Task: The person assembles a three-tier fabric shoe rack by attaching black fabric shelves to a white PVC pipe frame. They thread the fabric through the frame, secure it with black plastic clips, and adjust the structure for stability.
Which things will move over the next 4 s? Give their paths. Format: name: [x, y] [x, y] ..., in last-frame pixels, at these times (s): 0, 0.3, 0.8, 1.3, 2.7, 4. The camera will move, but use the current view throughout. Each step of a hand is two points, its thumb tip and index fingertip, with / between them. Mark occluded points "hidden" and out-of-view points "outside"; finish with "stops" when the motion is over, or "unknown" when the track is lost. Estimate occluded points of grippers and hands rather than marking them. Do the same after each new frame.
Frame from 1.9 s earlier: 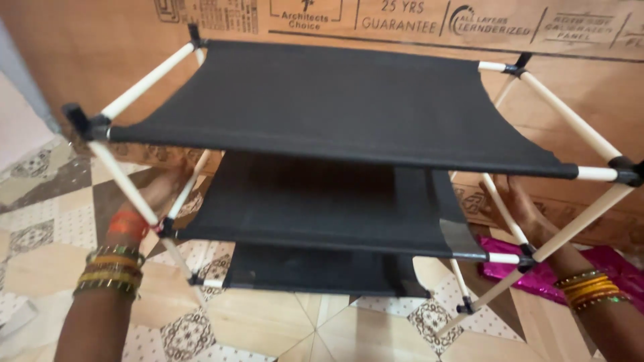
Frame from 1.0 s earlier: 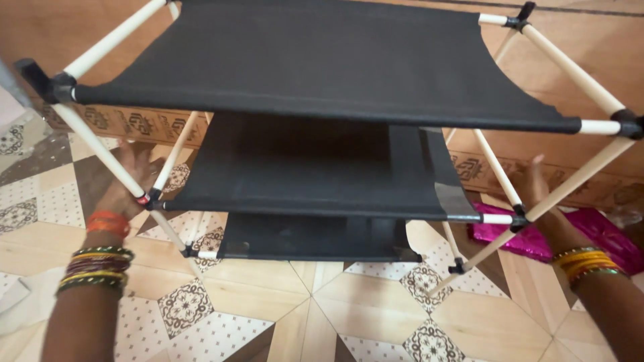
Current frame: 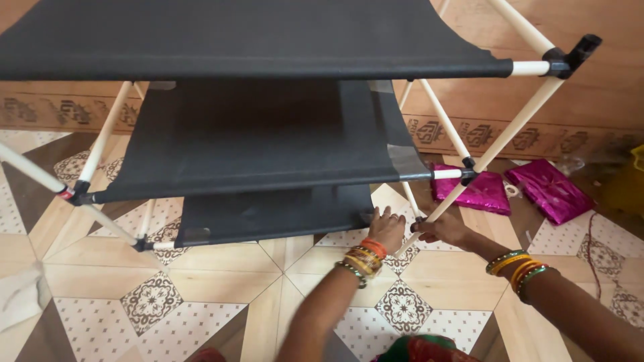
three-tier black fabric shoe rack with white pipe frame: [267, 126] [261, 128] [265, 126] [253, 125] [254, 120] [265, 120]
left hand: [396, 233]/[399, 223] [398, 222]/[397, 217] [390, 212]/[391, 209] [401, 229]/[391, 216] [398, 218]/[392, 219] [157, 229]/[141, 241]
right hand: [417, 225]/[418, 221] [414, 224]/[413, 220] [410, 219]/[410, 219] [405, 217]/[407, 204] [400, 223]/[399, 214] [404, 218]/[403, 216]

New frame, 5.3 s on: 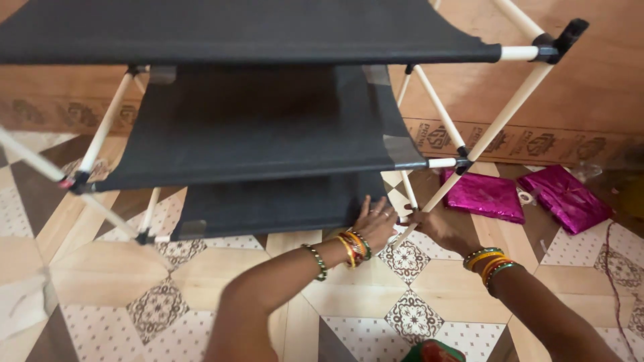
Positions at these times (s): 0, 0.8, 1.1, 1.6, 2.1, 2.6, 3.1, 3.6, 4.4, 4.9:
three-tier black fabric shoe rack with white pipe frame: [267, 119] [253, 123] [263, 119] [254, 125] [252, 128] [271, 108] [274, 110] [339, 113] [325, 117] [317, 122]
left hand: [390, 230]/[391, 213] [398, 228]/[398, 226] [396, 223]/[405, 215] [399, 228]/[401, 224] [406, 230]/[403, 219] [287, 248]/[276, 235] [157, 226]/[150, 224] [205, 238]/[201, 229] [210, 231]/[204, 231] [204, 233]/[185, 247]
right hand: [413, 217]/[404, 212] [407, 211]/[401, 214] [428, 210]/[410, 201] [413, 203]/[403, 215] [412, 205]/[406, 214] [397, 242]/[404, 245] [397, 224]/[391, 202] [314, 236]/[321, 238] [208, 238]/[213, 237] [211, 253]/[206, 227]

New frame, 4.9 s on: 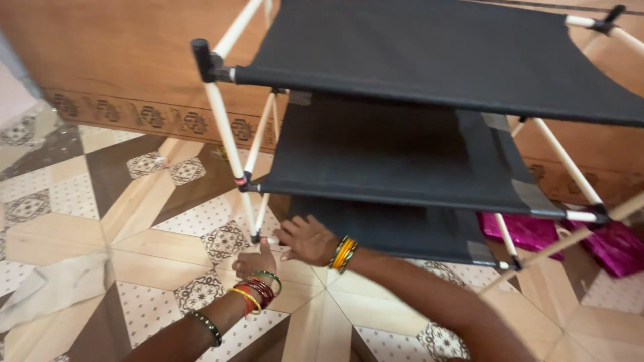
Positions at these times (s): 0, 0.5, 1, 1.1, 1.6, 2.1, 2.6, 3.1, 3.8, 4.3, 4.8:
three-tier black fabric shoe rack with white pipe frame: [392, 146] [387, 144] [378, 155] [376, 156] [374, 154] [382, 162] [377, 160] [384, 143] [412, 148] stops
left hand: [269, 239]/[249, 250] [292, 197]/[280, 191] [289, 194]/[279, 190] [289, 193]/[279, 190] [270, 167]/[257, 163] [275, 169]/[259, 166] [284, 181]/[265, 176] [312, 196]/[294, 187] [247, 238]/[248, 237] [119, 131]/[179, 142] [152, 121]/[203, 142]
right hand: [287, 259]/[282, 234] [449, 214]/[454, 192] [458, 201]/[461, 185] [456, 199]/[460, 183] [468, 177]/[472, 162] [471, 152]/[478, 138] [463, 180]/[471, 162] [437, 196]/[444, 176] [562, 260]/[518, 248] outside/[614, 149] outside/[599, 133]

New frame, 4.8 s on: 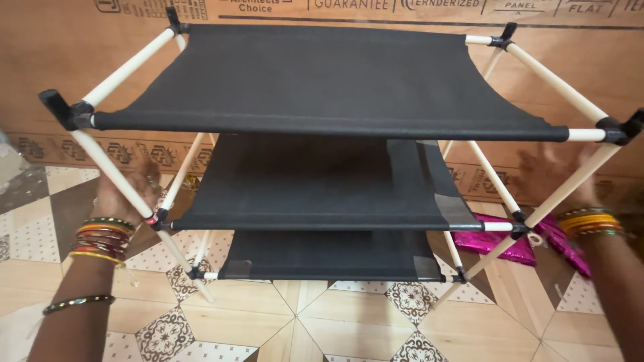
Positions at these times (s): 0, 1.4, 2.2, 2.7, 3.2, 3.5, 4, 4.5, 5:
three-tier black fabric shoe rack with white pipe frame: [324, 169] [324, 169] [324, 169] [328, 157] [323, 151] [323, 155] [326, 151] stops
left hand: [91, 155]/[150, 171] outside/[71, 47] [30, 114]/[124, 113] [170, 176]/[179, 186] [166, 168]/[176, 174] [170, 170]/[171, 184] [170, 199]/[180, 199] [179, 193]/[171, 210] [244, 186]/[190, 192]
right hand: [603, 138]/[527, 137] outside/[600, 46] outside/[594, 95] [513, 179]/[495, 182] [507, 178]/[500, 181] [513, 182]/[498, 189] [464, 240]/[455, 235] [462, 225]/[458, 238] [475, 218]/[479, 211]

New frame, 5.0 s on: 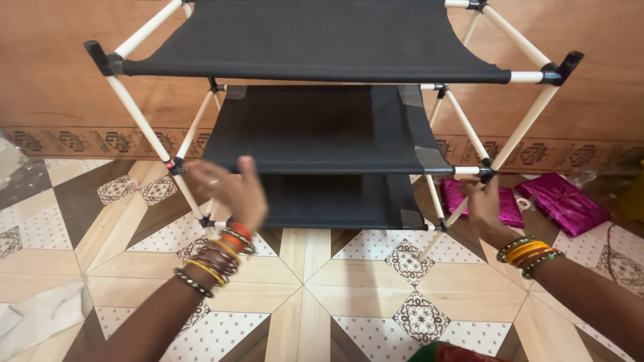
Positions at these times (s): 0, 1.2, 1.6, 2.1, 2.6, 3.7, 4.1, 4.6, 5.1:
three-tier black fabric shoe rack with white pipe frame: [324, 123] [293, 120] [287, 118] [286, 119] [291, 122] [309, 122] [320, 122] [339, 131] [331, 184]
left hand: [245, 156]/[193, 162] [419, 185]/[408, 185] [421, 185]/[416, 187] [416, 185]/[414, 181] [417, 183]/[418, 178] [241, 171]/[233, 152] [243, 159]/[234, 151] [252, 134]/[241, 124] [269, 162]/[254, 157]
right hand: [467, 184]/[471, 178] [427, 171]/[419, 171] [431, 160]/[428, 163] [429, 159]/[427, 171] [429, 158]/[427, 170] [463, 142]/[461, 136] [489, 120]/[483, 133] [508, 93]/[503, 110] [458, 123]/[459, 140]

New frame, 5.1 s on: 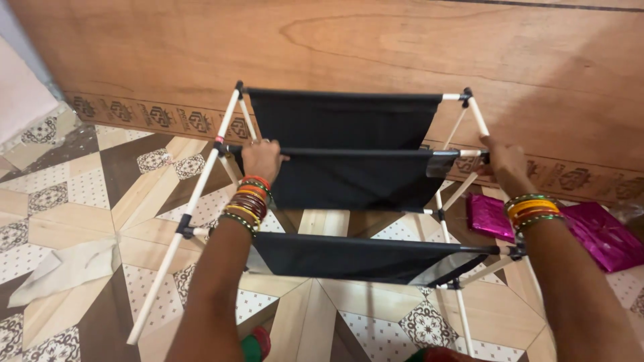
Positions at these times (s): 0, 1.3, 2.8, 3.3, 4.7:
three-tier black fabric shoe rack with white pipe frame: [347, 186] [369, 197] [387, 203] [399, 192] [429, 171]
left hand: [288, 158]/[274, 151] [240, 205]/[242, 214] [286, 212]/[275, 189] [277, 265]/[259, 254] [278, 224]/[280, 231]
right hand: [486, 136]/[486, 154] [266, 225]/[253, 211] [304, 223]/[301, 200] [323, 184]/[329, 173] [304, 239]/[304, 230]

